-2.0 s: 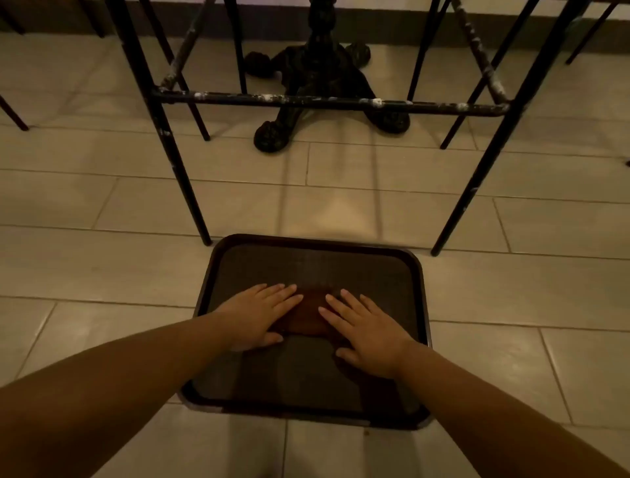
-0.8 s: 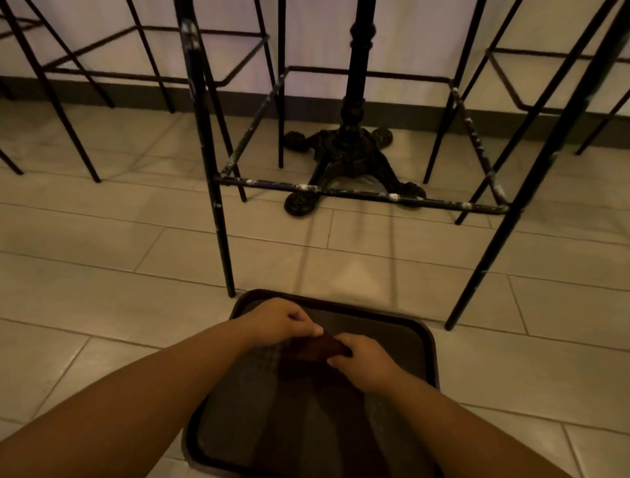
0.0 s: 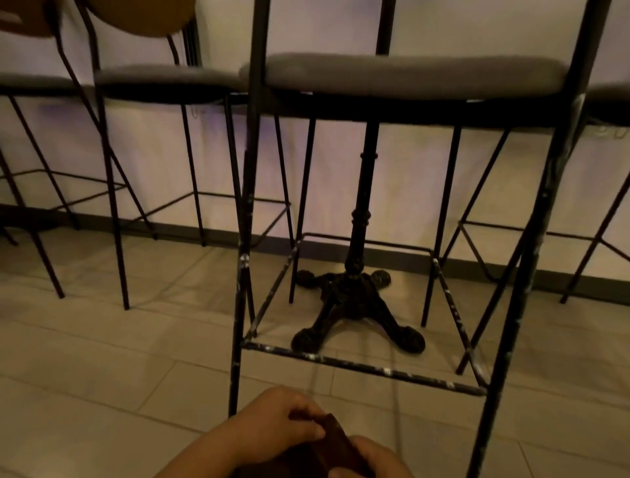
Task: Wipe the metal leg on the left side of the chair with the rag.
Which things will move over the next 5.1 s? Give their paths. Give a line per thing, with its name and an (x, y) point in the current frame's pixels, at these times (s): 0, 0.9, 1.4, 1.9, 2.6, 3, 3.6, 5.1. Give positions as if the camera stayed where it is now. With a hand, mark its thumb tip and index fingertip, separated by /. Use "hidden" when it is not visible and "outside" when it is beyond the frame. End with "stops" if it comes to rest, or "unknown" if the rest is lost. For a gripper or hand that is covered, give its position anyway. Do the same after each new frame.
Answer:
dark reddish-brown rag: (313, 455) (288, 291) (304, 228) (300, 177) (271, 134) (254, 112) (246, 136) (246, 178)
left hand: (326, 427)/(334, 422) (215, 175)/(217, 160) (256, 160)/(253, 154) (255, 165)/(256, 161) (237, 181)/(235, 155) (215, 178)/(234, 163) (195, 177)/(229, 160) (233, 208)/(243, 195)
right hand: (322, 471)/(321, 465) (309, 260)/(293, 264) (315, 195)/(313, 201) (309, 141)/(314, 127) (274, 111)/(293, 81) (248, 121)/(264, 85) (237, 137)/(241, 106) (248, 132)/(235, 144)

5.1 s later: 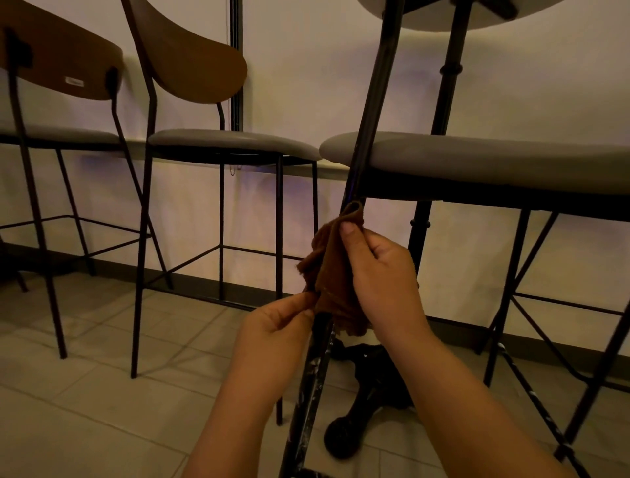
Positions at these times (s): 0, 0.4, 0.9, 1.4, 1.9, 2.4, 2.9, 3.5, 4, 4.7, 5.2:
dark reddish-brown rag: (333, 271) (331, 276) (332, 277) (322, 281) (322, 323) (315, 347) (309, 317) (307, 362) (299, 347) (302, 344) (306, 352)
left hand: (311, 304)/(327, 291) (289, 279)/(295, 260) (304, 211)/(323, 196) (300, 205)/(318, 193) (346, 237)/(353, 227) (345, 242)/(356, 233) (348, 241)/(347, 232) (338, 246)/(350, 238) (338, 252)/(349, 245) stops
right hand: (347, 221)/(329, 234) (339, 231)/(328, 233) (339, 231)/(323, 232) (331, 235)/(320, 243) (333, 280)/(311, 284) (330, 313)/(305, 309) (323, 273)/(322, 286) (319, 333)/(301, 324) (313, 305)/(306, 314) (315, 303)/(305, 303) (323, 304)/(302, 308)

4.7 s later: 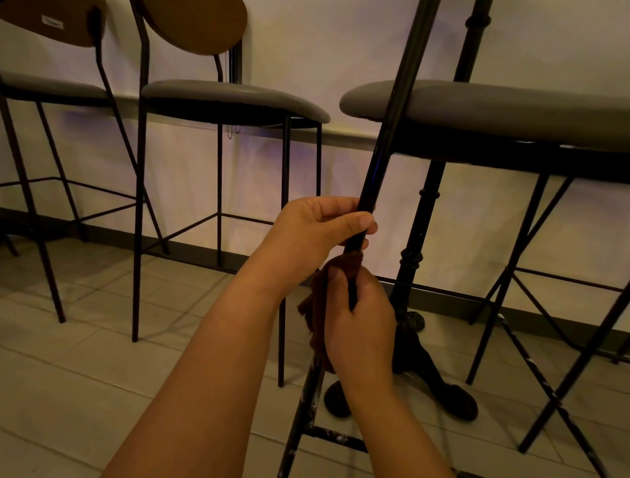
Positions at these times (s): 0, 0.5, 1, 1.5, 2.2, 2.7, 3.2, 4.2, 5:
dark reddish-brown rag: (322, 307) (330, 314) (328, 342) (319, 364) (319, 373) (317, 384) (320, 388) (327, 378) (327, 356)
left hand: (364, 216)/(374, 208) (365, 215)/(376, 208) (364, 226)/(372, 206) (362, 227)/(367, 209) (345, 286)/(343, 261) (338, 290)/(345, 274) (297, 331)/(316, 352) (332, 345)/(336, 328) (336, 321)/(338, 313)
right hand: (337, 266)/(323, 267) (348, 266)/(324, 271) (328, 308)/(322, 296) (315, 326)/(315, 316) (321, 330)/(312, 333) (312, 339)/(313, 337) (309, 349)/(328, 330) (384, 321)/(363, 323) (378, 328)/(371, 316)

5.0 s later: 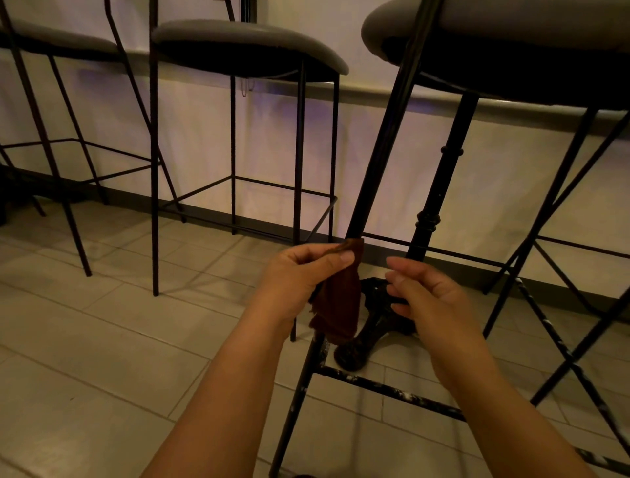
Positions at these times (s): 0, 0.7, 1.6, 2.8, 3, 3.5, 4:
dark reddish-brown rag: (339, 293) (335, 308) (331, 302) (336, 307) (332, 318) (333, 321) (330, 331)
left hand: (348, 258)/(350, 252) (340, 279)/(345, 264) (312, 290)/(332, 275) (332, 271)/(350, 288) (333, 284)/(349, 289) (347, 294)/(356, 280) (339, 300)/(352, 285)
right hand: (391, 271)/(384, 257) (371, 277)/(364, 265) (358, 308)/(345, 290) (365, 191)/(362, 183) (364, 194)/(357, 187) (352, 215)/(361, 185) (328, 268)/(379, 194)

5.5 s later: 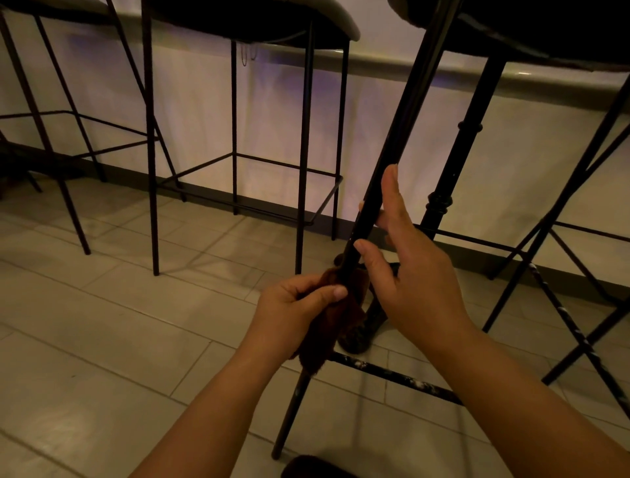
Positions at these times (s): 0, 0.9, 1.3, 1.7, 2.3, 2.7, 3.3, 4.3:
dark reddish-brown rag: (332, 318) (339, 299) (326, 333) (324, 334) (330, 346) (323, 353) (316, 367) (313, 372)
left hand: (340, 291)/(346, 283) (347, 269)/(355, 261) (336, 304)/(337, 291) (317, 299)/(339, 331) (338, 328)/(341, 304) (323, 339)/(331, 320) (313, 352)/(321, 339) (310, 328)/(321, 336)
right hand: (353, 242)/(396, 168) (391, 249)/(387, 170) (381, 249)/(389, 169) (352, 264)/(391, 204) (339, 278)/(343, 257) stops

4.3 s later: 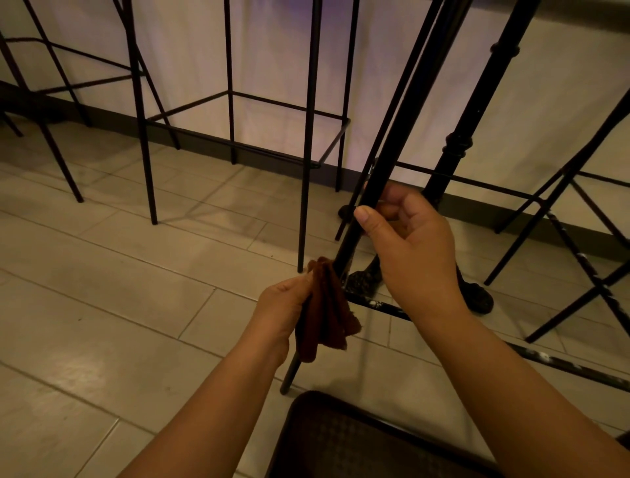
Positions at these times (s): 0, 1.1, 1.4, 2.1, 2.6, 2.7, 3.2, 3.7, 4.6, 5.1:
dark reddish-brown rag: (326, 310) (333, 311) (322, 323) (322, 329) (320, 338) (321, 339) (316, 333) (315, 336) (303, 325) (310, 326)
left hand: (323, 266)/(333, 276) (333, 288)/(334, 270) (323, 296)/(329, 285) (325, 307)/(330, 289) (320, 316)/(325, 298) (323, 310)/(328, 294) (307, 309)/(321, 299) (318, 297)/(334, 299) (343, 261)/(344, 241) (344, 264)/(349, 250)
right hand: (362, 207)/(366, 187) (360, 208)/(366, 187) (362, 209)/(366, 189) (325, 268)/(326, 254) (326, 265)/(329, 256) (330, 273)/(335, 259) (306, 354)/(336, 314) (325, 319)/(319, 301) (316, 304)/(314, 294) (340, 298)/(337, 289)

